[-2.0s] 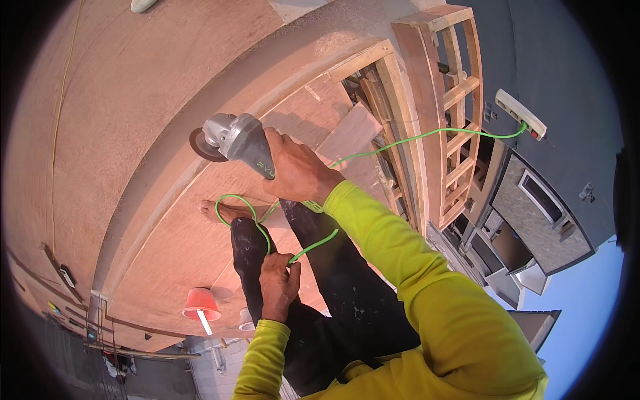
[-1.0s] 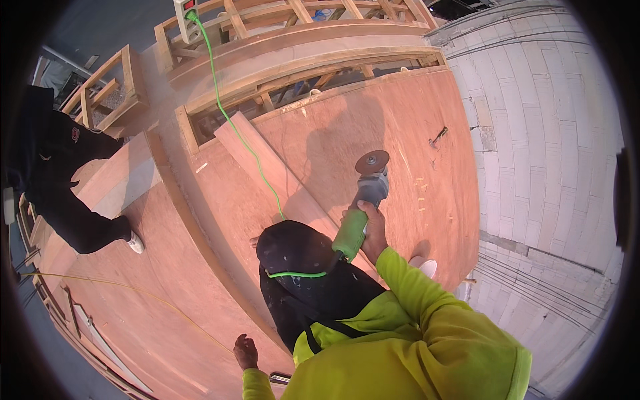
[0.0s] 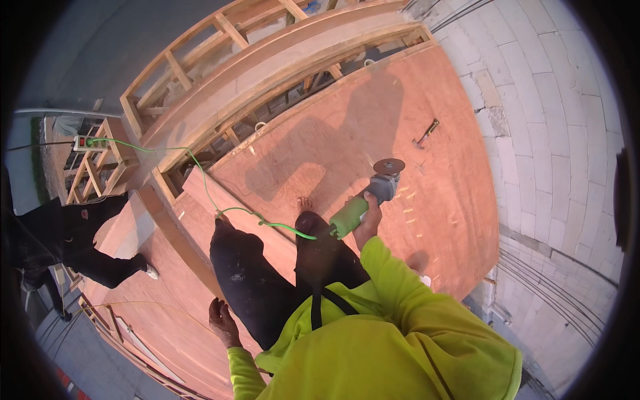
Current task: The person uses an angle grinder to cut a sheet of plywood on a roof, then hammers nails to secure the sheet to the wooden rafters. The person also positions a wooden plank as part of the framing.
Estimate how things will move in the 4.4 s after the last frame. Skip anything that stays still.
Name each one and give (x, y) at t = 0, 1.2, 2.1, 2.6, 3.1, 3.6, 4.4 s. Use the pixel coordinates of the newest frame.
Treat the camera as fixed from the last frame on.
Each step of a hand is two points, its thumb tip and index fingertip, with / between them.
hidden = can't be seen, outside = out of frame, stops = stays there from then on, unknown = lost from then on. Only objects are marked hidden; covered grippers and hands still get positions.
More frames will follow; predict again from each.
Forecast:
green and grey corded angle grinder: (366, 200) (432, 95) (405, 36) (385, 49) (347, 71) (340, 75) (335, 77)
left hand: (222, 306)/(218, 299) (422, 105)/(405, 94) (439, 109)/(427, 114) (418, 93)/(417, 96) (401, 114)/(398, 118) (392, 107)/(387, 109) (394, 106)/(390, 108)
right hand: (366, 193)/(363, 195) (433, 89)/(421, 95) (413, 46)/(403, 37) (395, 53)/(378, 45) (356, 74)/(342, 70) (347, 78)/(335, 75) (343, 80)/(331, 78)

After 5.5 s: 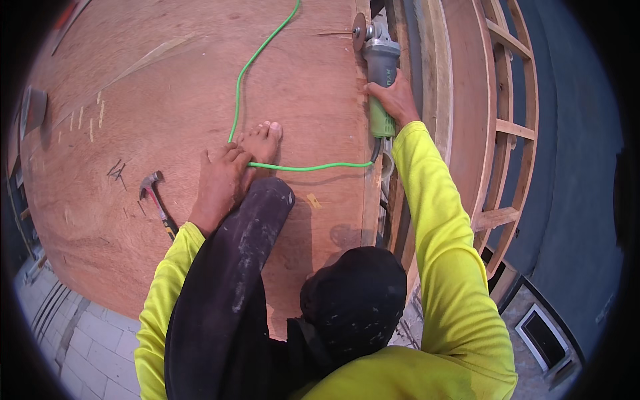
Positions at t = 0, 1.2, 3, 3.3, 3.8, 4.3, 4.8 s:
green and grey corded angle grinder: (381, 78) (380, 123) (373, 245) (373, 255) (373, 271) (369, 290) (366, 306)
left hand: (248, 172)/(249, 157) (258, 170)/(260, 160) (305, 270)/(309, 264) (305, 296)/(312, 292) (306, 336)/(313, 331) (313, 358)/(317, 353) (314, 367)/(316, 365)
right hand: (369, 85)/(384, 72) (367, 135)/(391, 112) (363, 260)/(383, 233) (363, 269)/(384, 243) (366, 283)/(384, 258) (361, 303)/(378, 279) (358, 317)/(373, 296)

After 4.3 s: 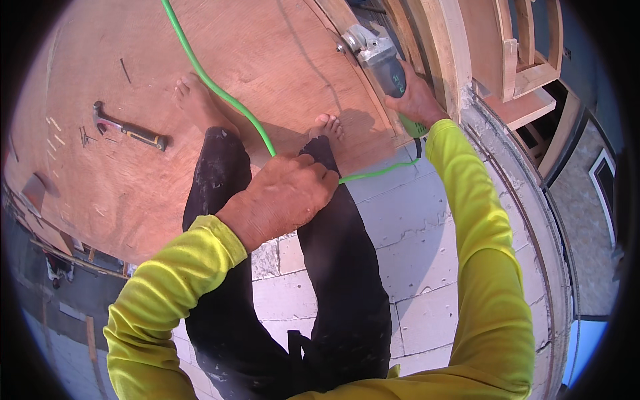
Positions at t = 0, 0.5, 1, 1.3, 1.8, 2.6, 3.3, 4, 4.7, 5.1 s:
green and grey corded angle grinder: (390, 77) (399, 104) (412, 129) (417, 144) (423, 158) (427, 181) (420, 267) outside hidden hidden
left hand: (317, 192)/(320, 181) (329, 208)/(331, 204) (353, 222)/(357, 218) (366, 230)/(366, 227) (386, 237)/(384, 232) (379, 243)/(381, 238) (356, 349)/(334, 303) outside unknown
right hand: (386, 96)/(398, 60) (394, 122)/(404, 88) (409, 145)/(417, 114) (414, 160)/(423, 130) (421, 174)/(429, 146) (426, 198)/(436, 176) (401, 291)/(408, 258) outside unknown

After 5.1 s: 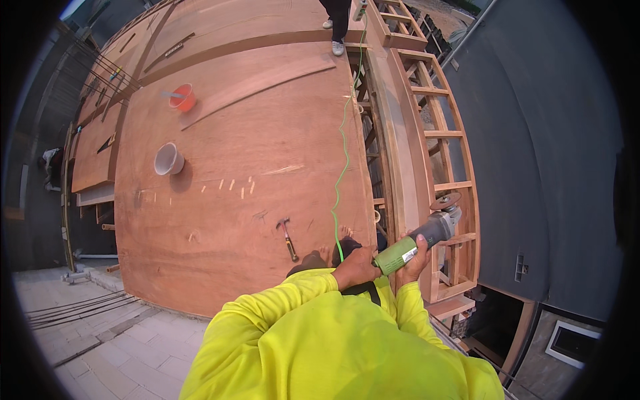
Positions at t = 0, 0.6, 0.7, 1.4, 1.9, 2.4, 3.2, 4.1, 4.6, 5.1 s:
green and grey corded angle grinder: (420, 240) (437, 199) (437, 194) (426, 73) outside outside outside (175, 30) (211, 1) (195, 7)
left hand: (382, 272)/(379, 251) (306, 244)/(291, 234) (284, 267)/(273, 267) (267, 255)/(262, 257) (238, 235)/(237, 239) (320, 218)/(317, 225) (336, 199)/(334, 206) (366, 166)/(364, 175) (373, 147)/(372, 156) (368, 145)/(368, 152)
right hand: (419, 236)/(414, 233) (436, 184)/(424, 188) (437, 176)/(424, 180) (409, 54)/(398, 60) outside outside outside outside outside outside

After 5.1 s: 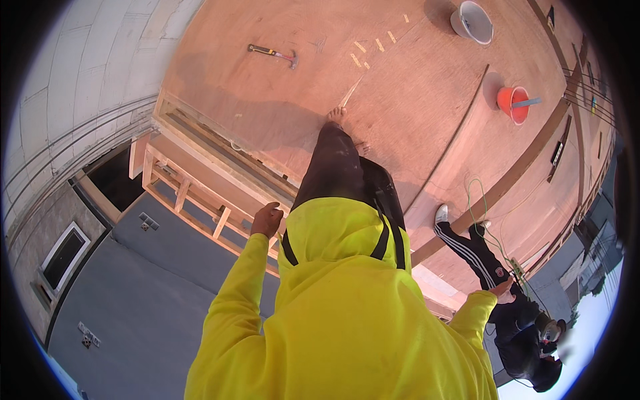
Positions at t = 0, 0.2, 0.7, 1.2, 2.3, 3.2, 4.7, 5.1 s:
steel nail: hidden hidden hidden hidden hidden hidden (316, 45) (305, 60)
left hand: (279, 211)/(277, 203) (286, 209)/(284, 201) (323, 242)/(320, 235) (301, 208)/(300, 201) (291, 233)/(290, 228) (307, 215)/(304, 210) (319, 88)/(316, 84) (307, 95)/(302, 91)
right hand: (511, 273)/(514, 291) (464, 228)/(476, 216) (459, 212)/(462, 197) (447, 179)/(451, 164) (431, 165)/(433, 149) (434, 161)/(451, 165) (324, 48)/(322, 47) (309, 59)/(310, 57)

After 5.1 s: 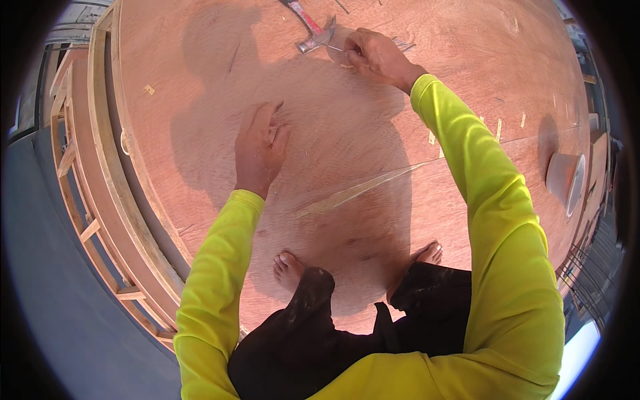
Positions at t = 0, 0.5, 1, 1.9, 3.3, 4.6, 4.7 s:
claw hammer with black and yellow grip: (298, 10) (298, 10) (298, 10) (328, 85) (470, 203) (464, 205) (469, 204)
steel nail: (337, 49) (278, 79) (260, 128) (332, 204) (420, 160) (410, 165) (407, 161)
left hand: (286, 125)/(282, 106) (258, 132)/(256, 115) (256, 137)/(259, 137) (333, 207)/(335, 205) (424, 161)/(425, 157) (408, 166)/(415, 149) (402, 167)/(409, 147)
right hand: (349, 51)/(352, 51) (282, 63)/(283, 61) (248, 118)/(257, 116) (331, 127)/(324, 123) (459, 227)/(469, 208) stops

